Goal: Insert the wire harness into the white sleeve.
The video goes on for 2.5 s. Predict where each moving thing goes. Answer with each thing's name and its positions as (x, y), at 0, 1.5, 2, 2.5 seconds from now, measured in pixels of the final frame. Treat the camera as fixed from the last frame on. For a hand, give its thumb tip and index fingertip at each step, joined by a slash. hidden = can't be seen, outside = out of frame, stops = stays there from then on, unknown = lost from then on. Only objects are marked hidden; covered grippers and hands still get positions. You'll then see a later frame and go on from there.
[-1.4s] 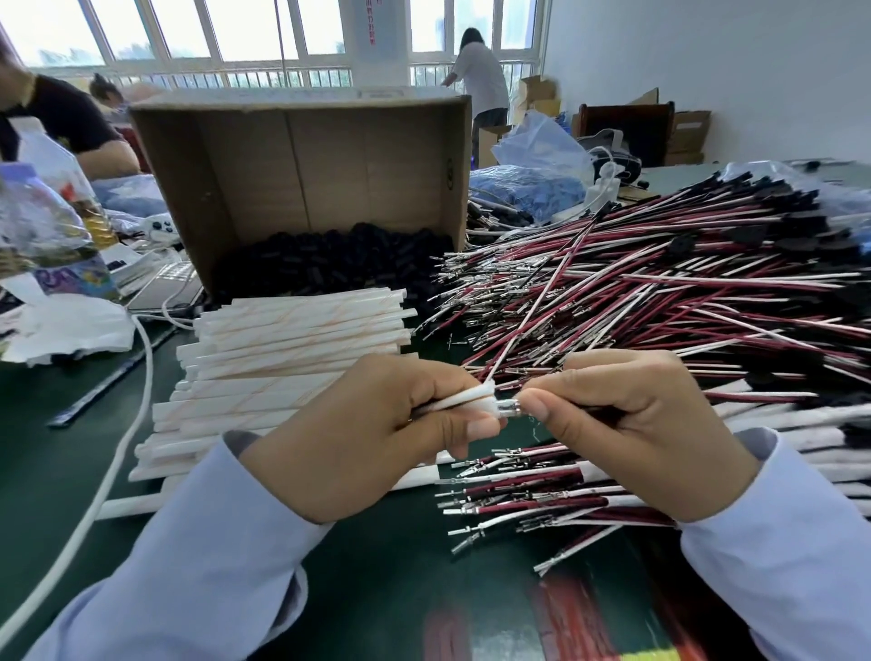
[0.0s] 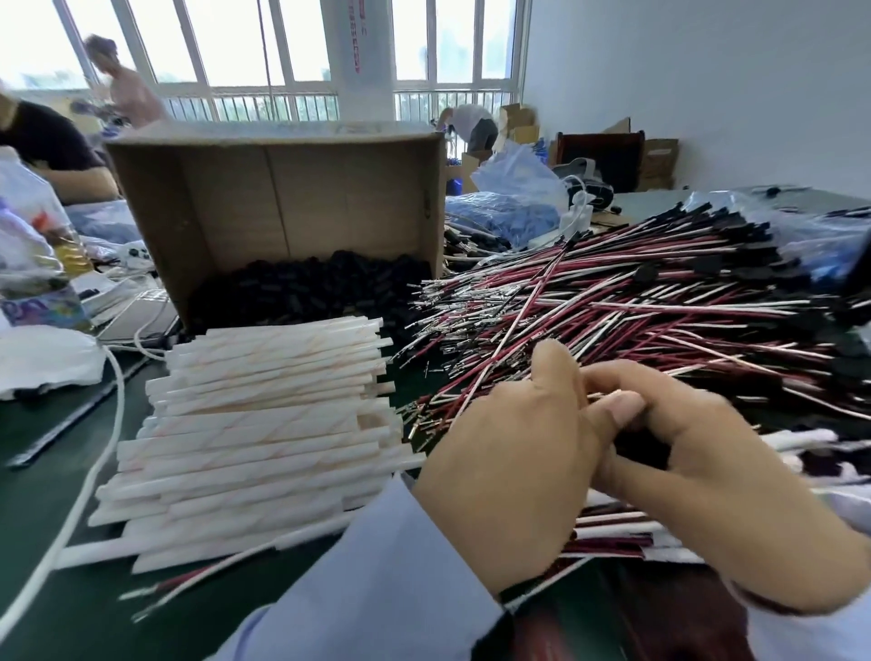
red, white and black wire harness: (395, 497) (596, 447) hidden hidden
white sleeve: (347, 518) (627, 436) hidden hidden
red, white and black wire harness: (520, 313) (638, 384) (698, 438) (724, 440)
white sleeve: hidden (481, 433) (450, 433) (473, 410)
left hand: (653, 400)/(589, 410) (505, 421)/(476, 440) (517, 454)/(475, 439) (496, 412)/(482, 443)
right hand: (563, 472)/(547, 424) (702, 355)/(707, 369) (493, 412)/(473, 417) (544, 403)/(512, 399)

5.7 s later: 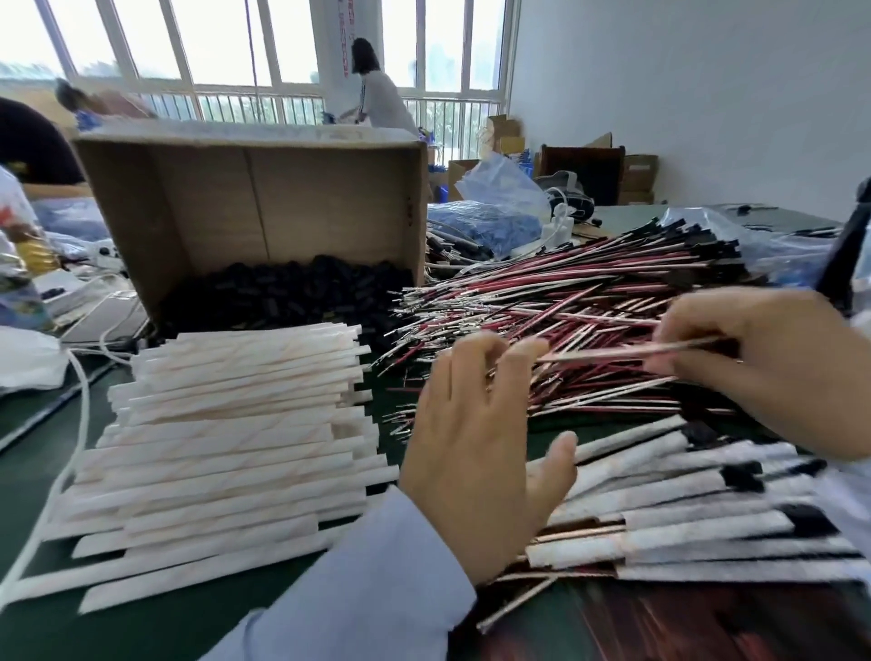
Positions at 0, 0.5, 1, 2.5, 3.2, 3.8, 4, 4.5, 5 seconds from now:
red, white and black wire harness: hidden hidden hidden (598, 449) (591, 469) (497, 436) (478, 481) (355, 529) (534, 488)
white sleeve: hidden hidden hidden (394, 439) (393, 446) (374, 450) (446, 484) (326, 532) (562, 466)

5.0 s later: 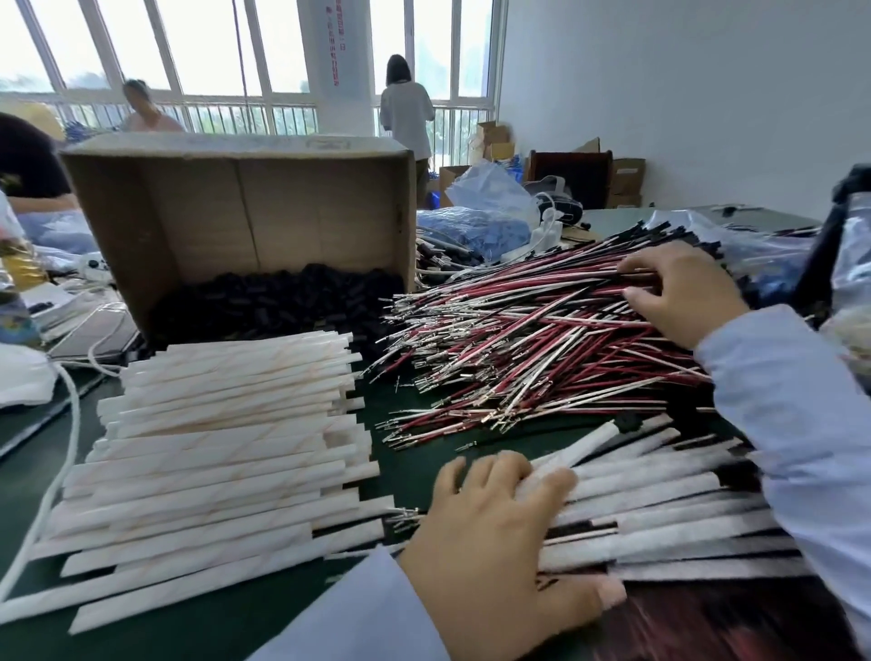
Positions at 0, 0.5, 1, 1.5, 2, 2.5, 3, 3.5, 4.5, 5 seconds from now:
red, white and black wire harness: (524, 491) (583, 467) (583, 467) hidden hidden hidden hidden hidden hidden hidden
white sleeve: (551, 467) (616, 450) (616, 450) hidden hidden hidden hidden hidden hidden hidden
red, white and black wire harness: hidden (544, 286) (630, 405) (588, 441) (573, 433) (581, 431) (580, 431) (582, 427) (563, 446) (558, 446)
white sleeve: hidden hidden hidden (238, 560) (265, 563) (213, 586) (234, 376) (272, 436) (338, 442) (348, 447)
white sleeve: hidden hidden hidden hidden (258, 568) (205, 594) (258, 416) (283, 438) (343, 430) (339, 438)
left hand: (619, 579)/(585, 464) (634, 576)/(615, 452) (519, 410)/(483, 446) (312, 543)/(311, 505) (292, 546)/(289, 536) (251, 574)/(216, 583) (259, 272)/(273, 276) (292, 278)/(339, 270) (414, 454)/(412, 483) (412, 457)/(412, 486)
right hand: (620, 287)/(614, 266) (604, 248)/(613, 257) (726, 418)/(722, 408) (480, 438)/(468, 446) (483, 404)/(472, 427) (483, 404)/(464, 416) (486, 410)/(488, 444) (489, 401)/(478, 418) (473, 436)/(447, 433) (473, 439)/(452, 445)

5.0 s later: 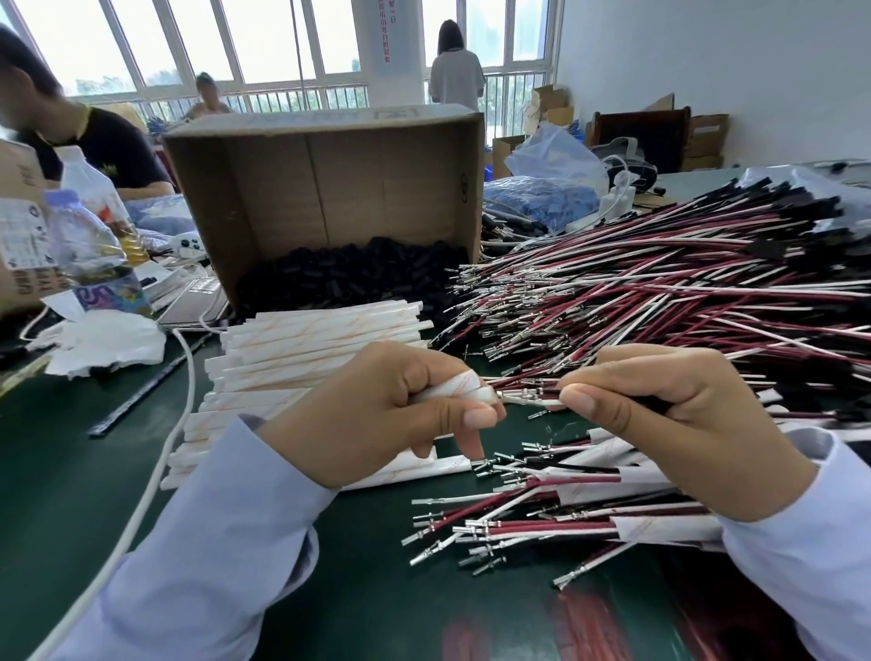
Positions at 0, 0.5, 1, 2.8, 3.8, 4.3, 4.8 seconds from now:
red, white and black wire harness: (660, 406) (601, 431) (582, 397) hidden hidden hidden hidden
white sleeve: (449, 397) (468, 431) (514, 403) hidden hidden hidden hidden
white sleeve: (435, 390) (468, 426) (513, 397) hidden (454, 365) (534, 443) hidden
red, white and black wire harness: hidden hidden hidden hidden (773, 419) (778, 442) hidden
left hand: (505, 412)/(509, 437) (530, 453)/(506, 471) (558, 424)/(542, 411) unknown
right hand: (566, 397)/(543, 402) (520, 418)/(505, 428) (608, 398)/(613, 414) unknown

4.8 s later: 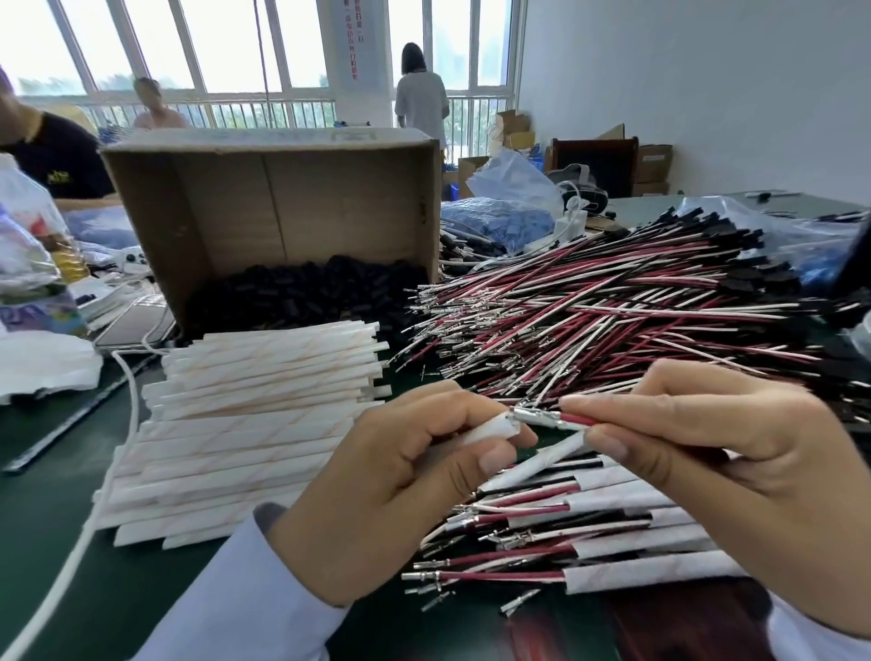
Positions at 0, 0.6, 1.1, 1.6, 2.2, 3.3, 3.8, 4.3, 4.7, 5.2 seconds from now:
white sleeve: hidden hidden hidden (567, 499) (680, 433) (592, 437) hidden hidden hidden hidden
red, white and black wire harness: hidden hidden hidden (596, 473) (658, 437) (570, 439) hidden hidden hidden hidden
red, white and black wire harness: hidden hidden hidden hidden hidden (619, 405) (628, 402) (650, 422) (677, 440) (649, 434)
white sleeve: hidden hidden hidden hidden hidden hidden hidden (292, 508) (288, 514) (351, 420)

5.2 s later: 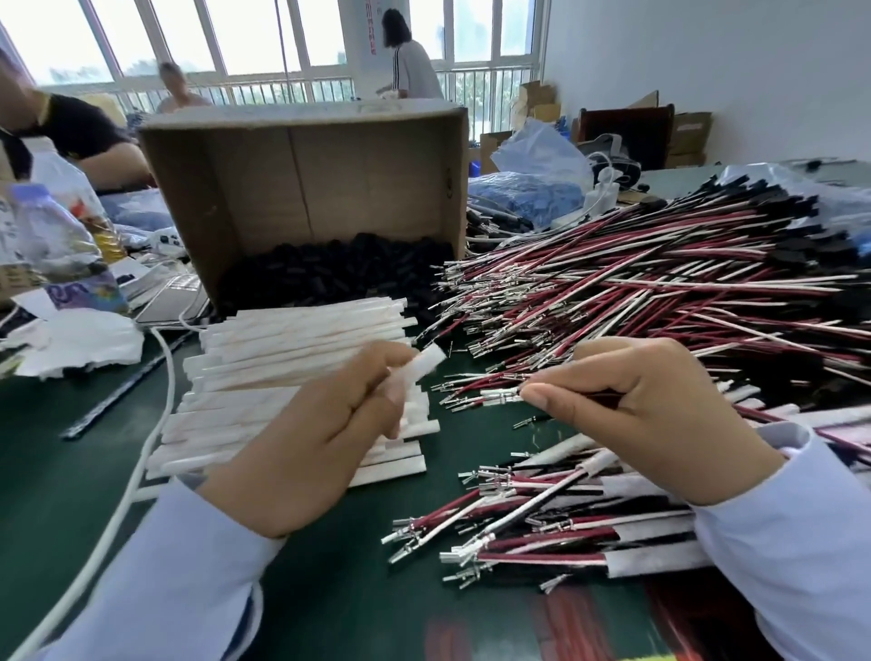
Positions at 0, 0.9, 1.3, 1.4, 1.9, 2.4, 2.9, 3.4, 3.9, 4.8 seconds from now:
red, white and black wire harness: (694, 406) (716, 397) (708, 399) (703, 402) (706, 401) (690, 407) (597, 394) (575, 427) (647, 386) (633, 441)
white sleeve: (388, 388) (422, 408) (412, 393) (409, 396) (426, 408) (420, 411) (443, 412) (556, 432) (685, 374) (664, 421)
left hand: (404, 380)/(434, 378) (446, 394)/(475, 420) (444, 377)/(473, 386) (442, 379)/(469, 390) (454, 395)/(481, 409) (452, 394)/(474, 413) (447, 414)/(434, 423) (570, 418)/(522, 437) (655, 428)/(630, 356) (610, 465)/(611, 429)
right hand: (534, 390)/(514, 388) (544, 376)/(540, 356) (533, 394)/(524, 376) (536, 396)/(522, 377) (537, 389)/(530, 368) (526, 402)/(509, 393) (544, 387)/(507, 346) (595, 429)/(598, 444) (850, 330)/(820, 353) (669, 232)/(671, 228)

